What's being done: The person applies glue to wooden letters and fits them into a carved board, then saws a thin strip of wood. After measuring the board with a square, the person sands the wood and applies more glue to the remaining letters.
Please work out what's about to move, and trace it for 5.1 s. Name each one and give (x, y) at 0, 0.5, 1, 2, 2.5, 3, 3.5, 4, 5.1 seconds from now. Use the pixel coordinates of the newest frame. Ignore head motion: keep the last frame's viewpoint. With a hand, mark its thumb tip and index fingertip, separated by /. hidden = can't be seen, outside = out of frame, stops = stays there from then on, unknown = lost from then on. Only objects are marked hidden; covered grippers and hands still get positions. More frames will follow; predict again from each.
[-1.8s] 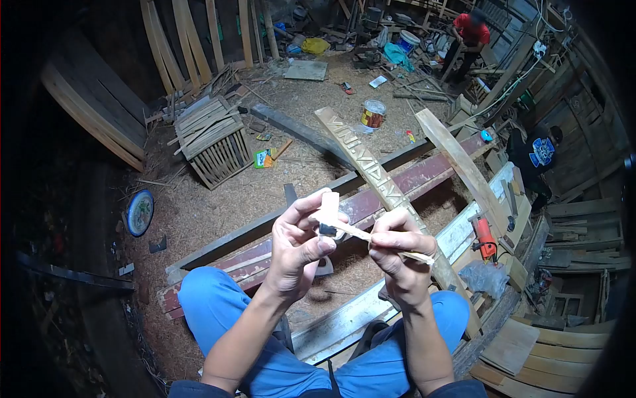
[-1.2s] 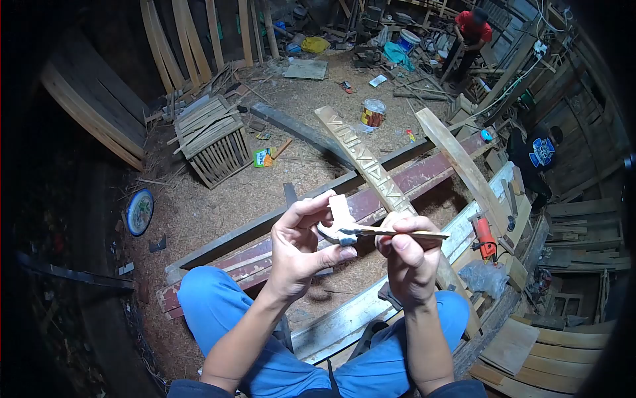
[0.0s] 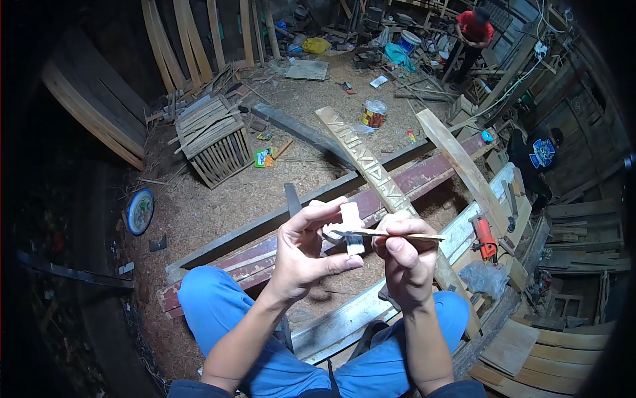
small pale wooden letter piece: (353, 229) (355, 238) (358, 245) (335, 210) (313, 218) (309, 241) (354, 234) (419, 264) (450, 281)
thin glue applicator stick: (386, 233) (382, 237) (384, 238) (412, 209) (362, 220) (348, 224) (352, 214) stops
left hand: (356, 263)/(334, 190) (353, 283)/(350, 203) (352, 286)/(347, 212) (337, 229)/(326, 183) (319, 229)/(307, 206) (317, 247)/(303, 236) (358, 244)/(348, 223) (414, 276)/(420, 242) (441, 289)/(455, 263)
right hand: (385, 247)/(383, 228) (384, 250)/(382, 233) (384, 252)/(382, 234) (410, 218)/(411, 202) (356, 219)/(355, 216) (346, 222)/(353, 225) (365, 245)/(368, 226) (424, 279)/(427, 252) (448, 291)/(457, 276)

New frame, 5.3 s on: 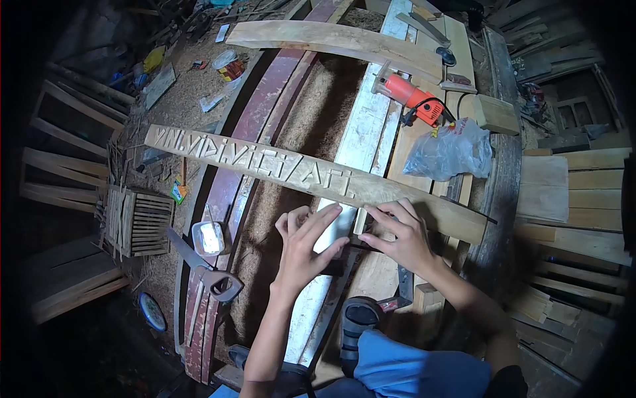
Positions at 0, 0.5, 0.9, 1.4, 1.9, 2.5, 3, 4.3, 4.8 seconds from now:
small pale wooden letter piece: (360, 222) (357, 184) (355, 183) stops
left hand: (344, 242)/(338, 207) (342, 211)/(340, 196) (345, 206)/(345, 193) stops
right hand: (365, 235)/(367, 206) (360, 196)/(363, 173) (359, 194)/(363, 171) (358, 193)/(360, 169) (358, 193)/(361, 169) (360, 194)/(357, 176) stops

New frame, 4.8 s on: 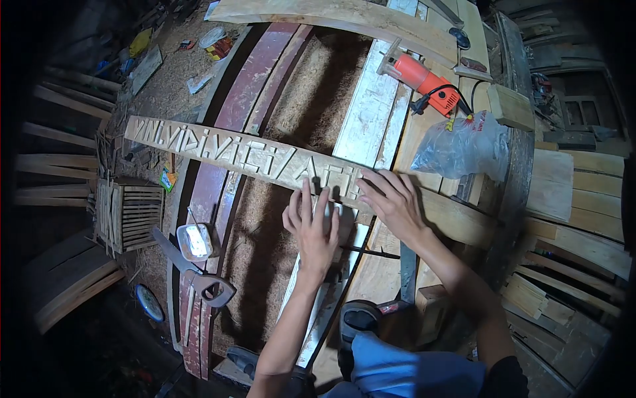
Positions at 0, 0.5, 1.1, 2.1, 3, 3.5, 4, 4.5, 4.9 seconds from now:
left hand: (334, 210)/(326, 186) (337, 216)/(334, 193) (344, 212)/(339, 187) (342, 211)/(336, 188) (342, 209)/(338, 187) (342, 218)/(350, 195) (344, 218)/(352, 197) (319, 241)/(320, 231) (316, 262)/(317, 259)
right hand: (365, 198)/(359, 180) (369, 198)/(360, 183) (370, 198)/(360, 179) (375, 201)/(359, 184) (364, 205)/(356, 183) (363, 206)/(357, 183) (365, 206)/(359, 184) (368, 239)/(362, 231) (362, 272)/(367, 266)

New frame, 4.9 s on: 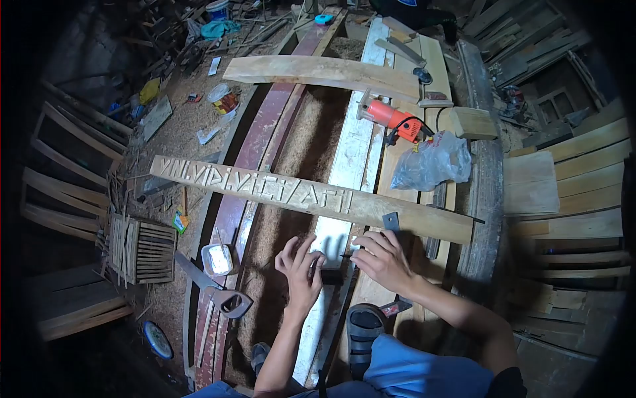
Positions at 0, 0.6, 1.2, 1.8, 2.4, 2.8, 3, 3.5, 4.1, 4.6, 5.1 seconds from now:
hand saw: (210, 285) (210, 285) (210, 285) (210, 285) (210, 285) (210, 285) (210, 285) (210, 285) (207, 285) (218, 273) (228, 285)
left hand: (321, 258)/(321, 255) (344, 238)/(340, 222) (343, 224)/(339, 210) (336, 235)/(336, 224) (310, 274)/(307, 267) (297, 280)/(295, 273) (302, 282)/(299, 275) (268, 299)/(266, 292) (213, 315)/(208, 309) (211, 308)/(205, 303) (214, 306)/(209, 304)
right hand: (357, 260)/(360, 254) (359, 235)/(355, 215) (351, 216)/(350, 198) (354, 233)/(350, 216) (324, 273)/(318, 258) (319, 288)/(311, 275) (315, 289)/(307, 275) (300, 292)/(287, 280) (242, 322)/(222, 318) (234, 317)/(212, 299) (229, 326)/(223, 310)

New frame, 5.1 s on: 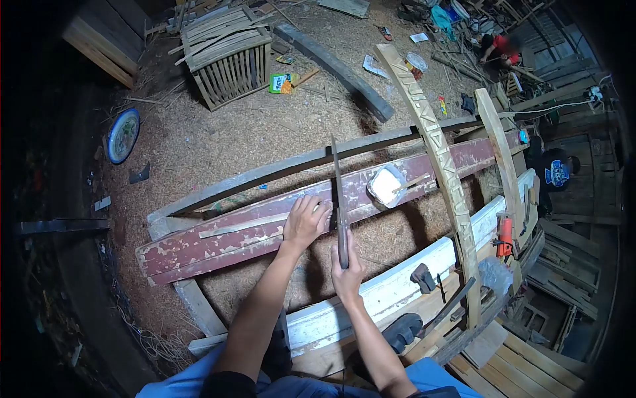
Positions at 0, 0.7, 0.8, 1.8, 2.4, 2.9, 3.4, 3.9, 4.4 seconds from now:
hand saw: (340, 202) (329, 206) (328, 206) (329, 211) (326, 203) (325, 203) (328, 208) (339, 212) (330, 207)
right hand: (333, 247)/(348, 228) (333, 246)/(342, 225) (335, 247)/(343, 225) (340, 253)/(347, 235) (339, 244)/(345, 223) (338, 243)/(344, 223) (339, 245)/(344, 226) (350, 260)/(355, 242) (343, 248)/(348, 230)

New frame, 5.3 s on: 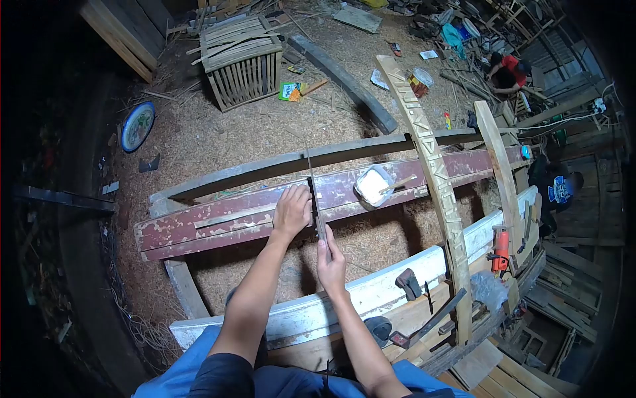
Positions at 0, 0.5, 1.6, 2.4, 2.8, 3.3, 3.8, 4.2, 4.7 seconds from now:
hand saw: (316, 202) (322, 222) (317, 200) (320, 216) (324, 225) (324, 193) (315, 199) stops
right hand: (321, 240)/(328, 223) (328, 261)/(334, 245) (322, 231)/(327, 214) (325, 255)/(330, 239) (330, 262)/(337, 247) (326, 224)/(334, 209) (321, 235)/(327, 219) (322, 233)/(327, 218) (317, 230)/(324, 214)

